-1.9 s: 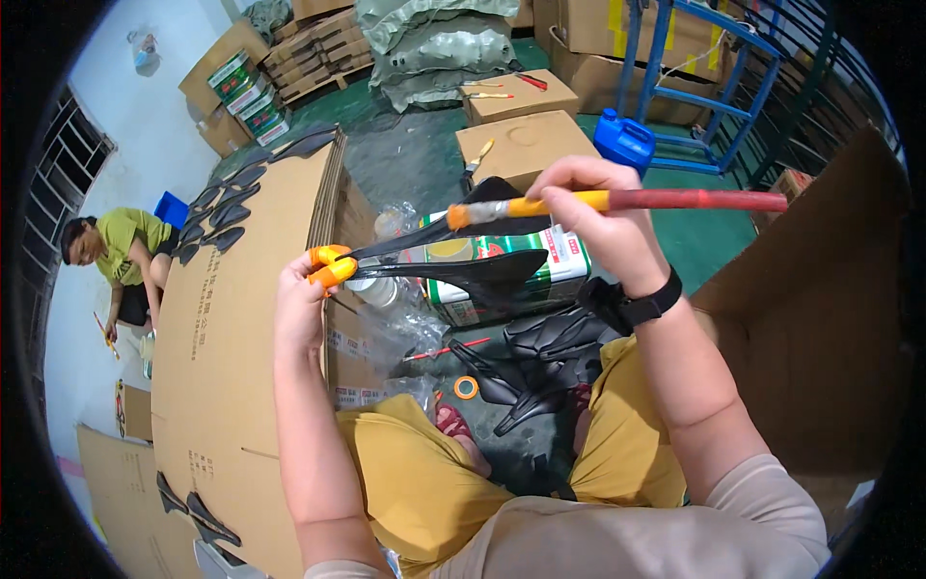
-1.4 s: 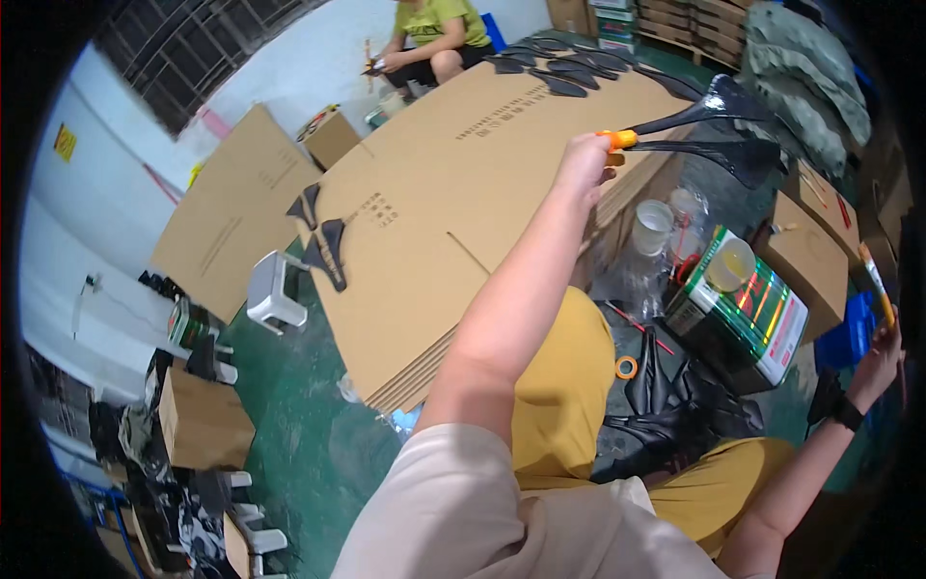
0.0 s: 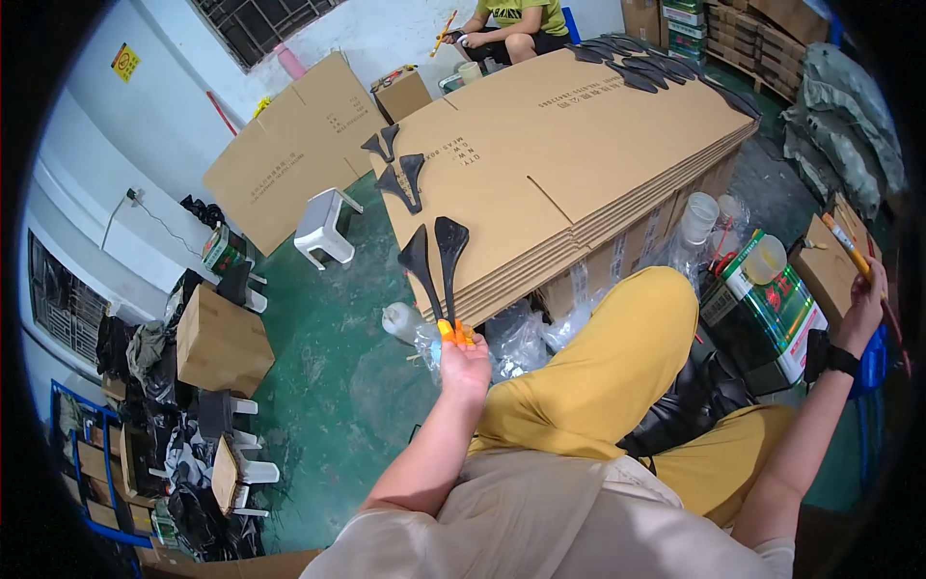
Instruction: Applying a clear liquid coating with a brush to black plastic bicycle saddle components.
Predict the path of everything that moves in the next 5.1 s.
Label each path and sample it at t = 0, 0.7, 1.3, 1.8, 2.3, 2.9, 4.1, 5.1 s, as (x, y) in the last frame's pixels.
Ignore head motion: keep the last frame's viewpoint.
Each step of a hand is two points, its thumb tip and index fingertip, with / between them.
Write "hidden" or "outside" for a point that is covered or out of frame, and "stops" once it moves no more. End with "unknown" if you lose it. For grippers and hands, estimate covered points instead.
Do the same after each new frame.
paintbrush with red and yellow handle: (870, 278) (863, 272) (853, 267) (851, 267) (839, 253) (618, 218) (877, 340) (844, 332)
black V-shaped plastic saddle piece: (437, 268) (441, 256) (436, 254) (436, 251) stops
left hand: (441, 328)/(449, 321) (461, 307)/(472, 297) (461, 307)/(472, 297) (460, 302)/(484, 295) (460, 307)/(485, 296) (475, 317)/(497, 306) (802, 290)/(811, 310) (784, 365)/(800, 340)
right hand: (874, 268)/(868, 258) (870, 266)/(865, 259) (857, 255)/(850, 251) (855, 255)/(847, 251) (844, 236)/(834, 234) (594, 213)/(589, 219) (879, 299)/(875, 299) (824, 310)/(842, 308)

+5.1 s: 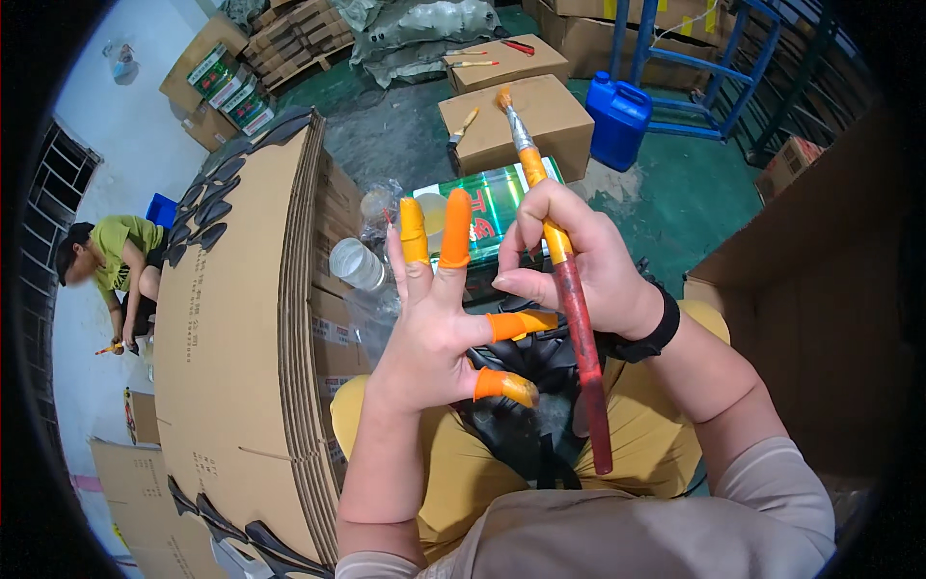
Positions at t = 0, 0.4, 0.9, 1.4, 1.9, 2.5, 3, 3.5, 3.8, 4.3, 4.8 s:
paintbrush with red and yellow handle: (561, 258) (560, 280) (521, 298) (524, 297) (525, 298) (525, 300) (523, 299) (526, 298) (525, 309) (525, 313) (562, 307)
left hand: (532, 384)/(522, 318) (526, 372)/(518, 314) (511, 362)/(502, 295) (509, 366)/(506, 303) (507, 371)/(501, 308) (506, 374)/(501, 315) (501, 372)/(501, 313) (501, 370)/(500, 317) (500, 368)/(500, 318) (500, 371)/(505, 320) (488, 385)/(492, 319)
right hand: (502, 285)/(524, 242) (512, 284)/(535, 267) (491, 310)/(498, 297) (492, 313)/(492, 294) (494, 318)/(471, 293) (500, 311)/(508, 305) (496, 311)/(508, 301) (498, 309)/(511, 298) (495, 316)/(506, 304) (492, 319)/(510, 310) (507, 314)/(528, 289)

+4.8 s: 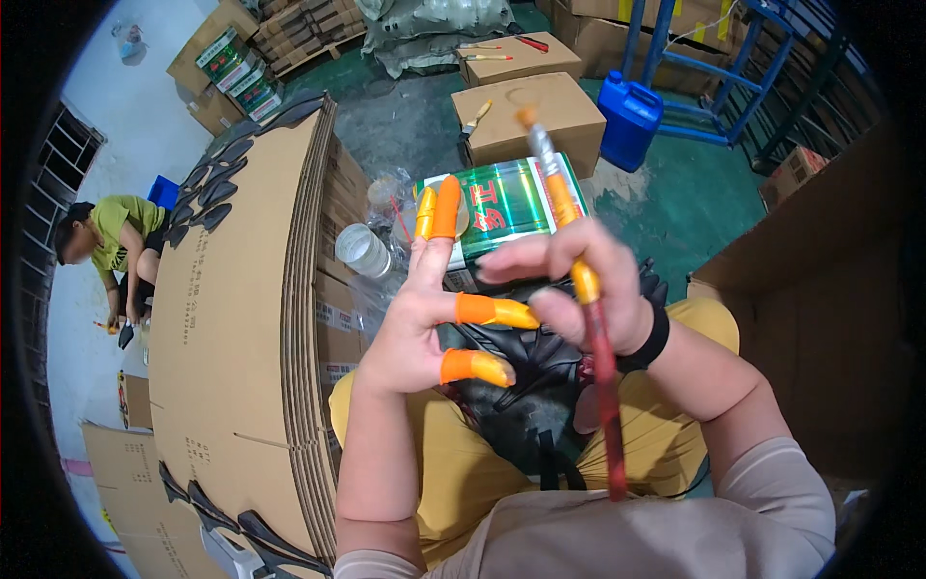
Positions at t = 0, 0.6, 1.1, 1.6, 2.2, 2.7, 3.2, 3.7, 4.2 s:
paintbrush with red and yellow handle: (587, 289) (582, 211) (574, 199) (537, 188) (537, 196) (530, 205) (525, 192) (519, 195) (514, 216)
left hand: (507, 369)/(514, 302) (289, 303)/(362, 184) (311, 273)/(373, 179) (414, 256)/(439, 169) (429, 239)/(454, 177) (405, 234)/(447, 189) (445, 236)/(475, 201) (449, 241)/(469, 213) (455, 236)/(477, 221)
right hand: (534, 295)/(555, 270) (566, 199)/(560, 181) (555, 194)/(550, 189) (500, 215)/(503, 203) (499, 208)/(500, 205) (495, 220)/(496, 216) (484, 231)/(500, 215) (492, 225)/(494, 214) (488, 233)/(491, 227)

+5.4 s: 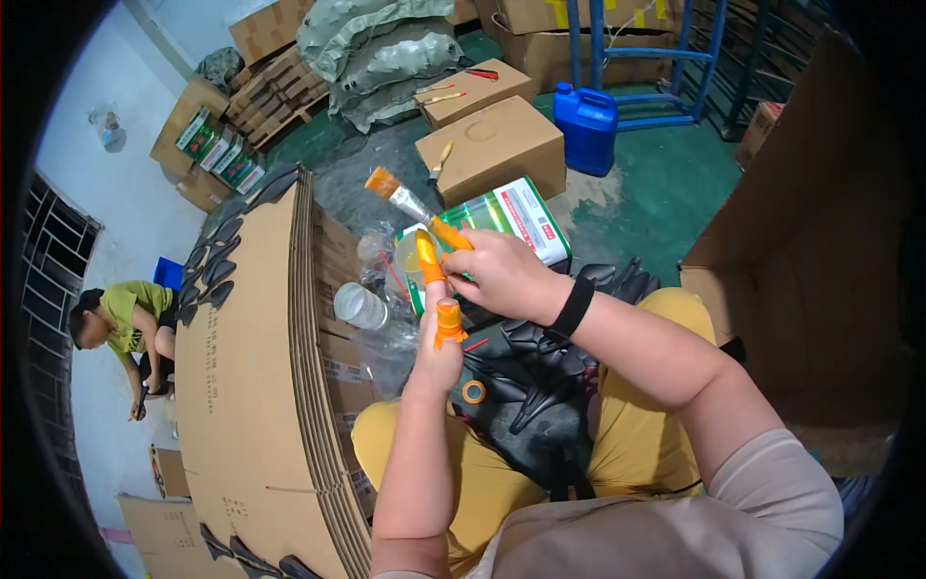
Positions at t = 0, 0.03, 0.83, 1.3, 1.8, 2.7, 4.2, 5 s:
paintbrush with red and yellow handle: (463, 246) (465, 246) (460, 253) (476, 239) (458, 226) (480, 241) (593, 127) (536, 192)
black V-shaped plastic saddle piece: hidden hidden hidden hidden hidden hidden (541, 368) (429, 231)
left hand: (442, 297)/(440, 264) (449, 297)/(443, 262) (386, 291)/(405, 245) (335, 304)/(374, 239) (346, 300)/(389, 234) (396, 296)/(390, 236) (530, 361)/(524, 355) (401, 278)/(383, 257)
right hand: (453, 283)/(452, 269) (453, 282)/(452, 267) (437, 295)/(429, 284) (443, 274)/(438, 264) (435, 265)/(432, 252) (451, 278)/(450, 272) (580, 132)/(564, 141) (491, 179)/(494, 160)

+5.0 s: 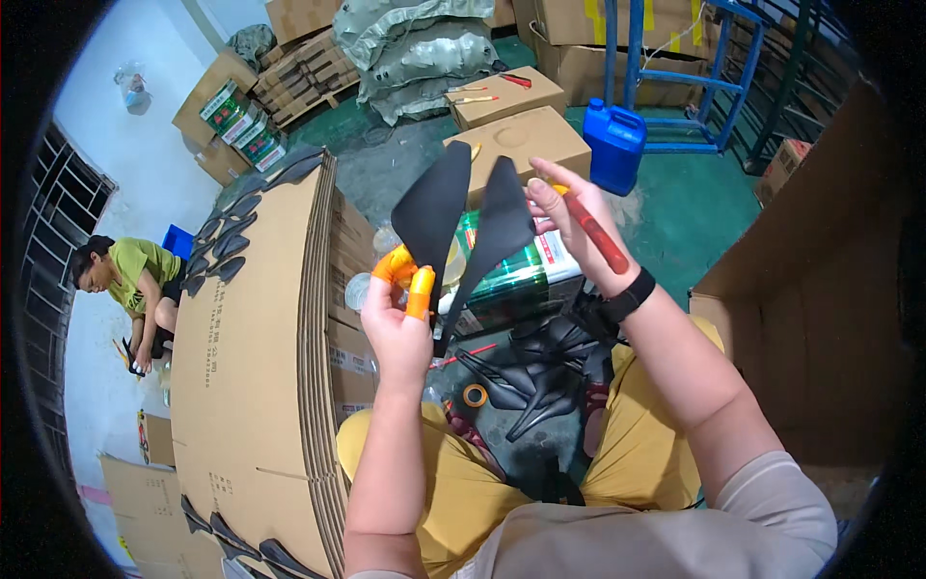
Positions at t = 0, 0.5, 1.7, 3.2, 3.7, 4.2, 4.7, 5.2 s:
paintbrush with red and yellow handle: (572, 206) (524, 210) (488, 253) (498, 163) (459, 213) (474, 195) (491, 145) (497, 145)
black V-shaped plastic saddle piece: (463, 232) (462, 262) (460, 276) (377, 266) (390, 259) (390, 259) (405, 254) (408, 253)
left hand: (430, 275)/(413, 251) (427, 290)/(418, 256) (455, 320)/(465, 280) (374, 266)/(362, 250) (386, 271)/(376, 252) (384, 268)/(378, 250) (401, 265)/(394, 241) (403, 264)/(397, 242)
right hand: (531, 188)/(533, 169) (473, 199)/(484, 200) (444, 251)/(468, 236) (469, 160)/(463, 181) (439, 230)/(453, 230) (452, 213)/(459, 216) (454, 159)/(452, 174) (461, 157)/(461, 174)

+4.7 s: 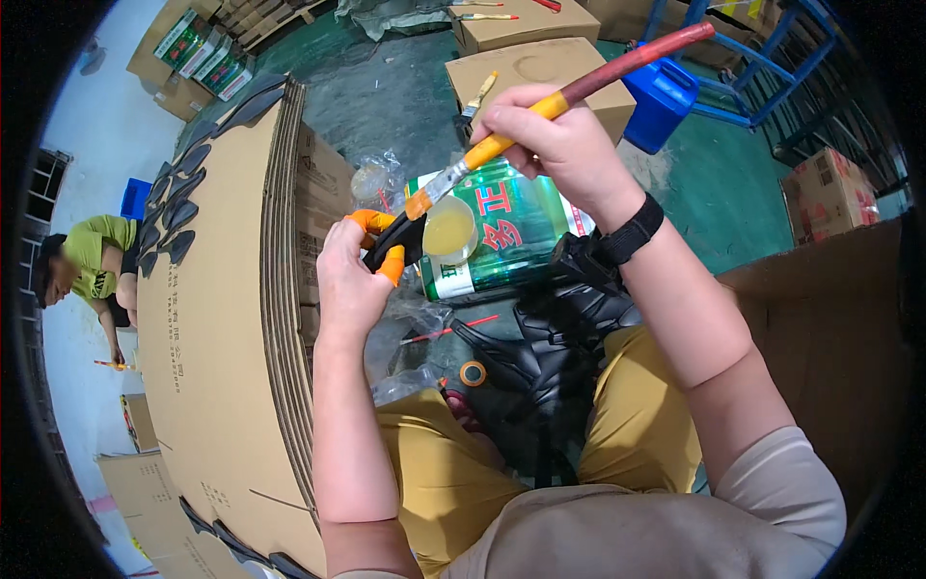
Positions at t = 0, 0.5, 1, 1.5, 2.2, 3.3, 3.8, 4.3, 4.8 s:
paintbrush with red and yellow handle: (558, 103) (566, 104) (592, 91) (583, 104) (585, 129) (741, 101) (647, 130) (586, 139) (460, 173)
black V-shaped plastic saddle piece: (396, 240) (401, 242) (389, 248) (379, 258) hidden (424, 275) (406, 279) (376, 274) (351, 259)
left hand: (390, 256)/(381, 223) (394, 257)/(384, 226) (387, 262)/(367, 221) (370, 275)/(349, 230) (333, 245)/(343, 217) (384, 284)/(381, 220) (366, 282)/(374, 228) (334, 279)/(340, 226) (321, 250)/(320, 214)
right hand: (492, 116)/(484, 139) (504, 114)/(499, 139) (524, 82)/(507, 116) (492, 105)/(484, 144) (523, 104)/(507, 149) (713, 64)/(684, 68) (569, 114)/(547, 152) (511, 155)/(507, 176) (439, 202)/(447, 197)

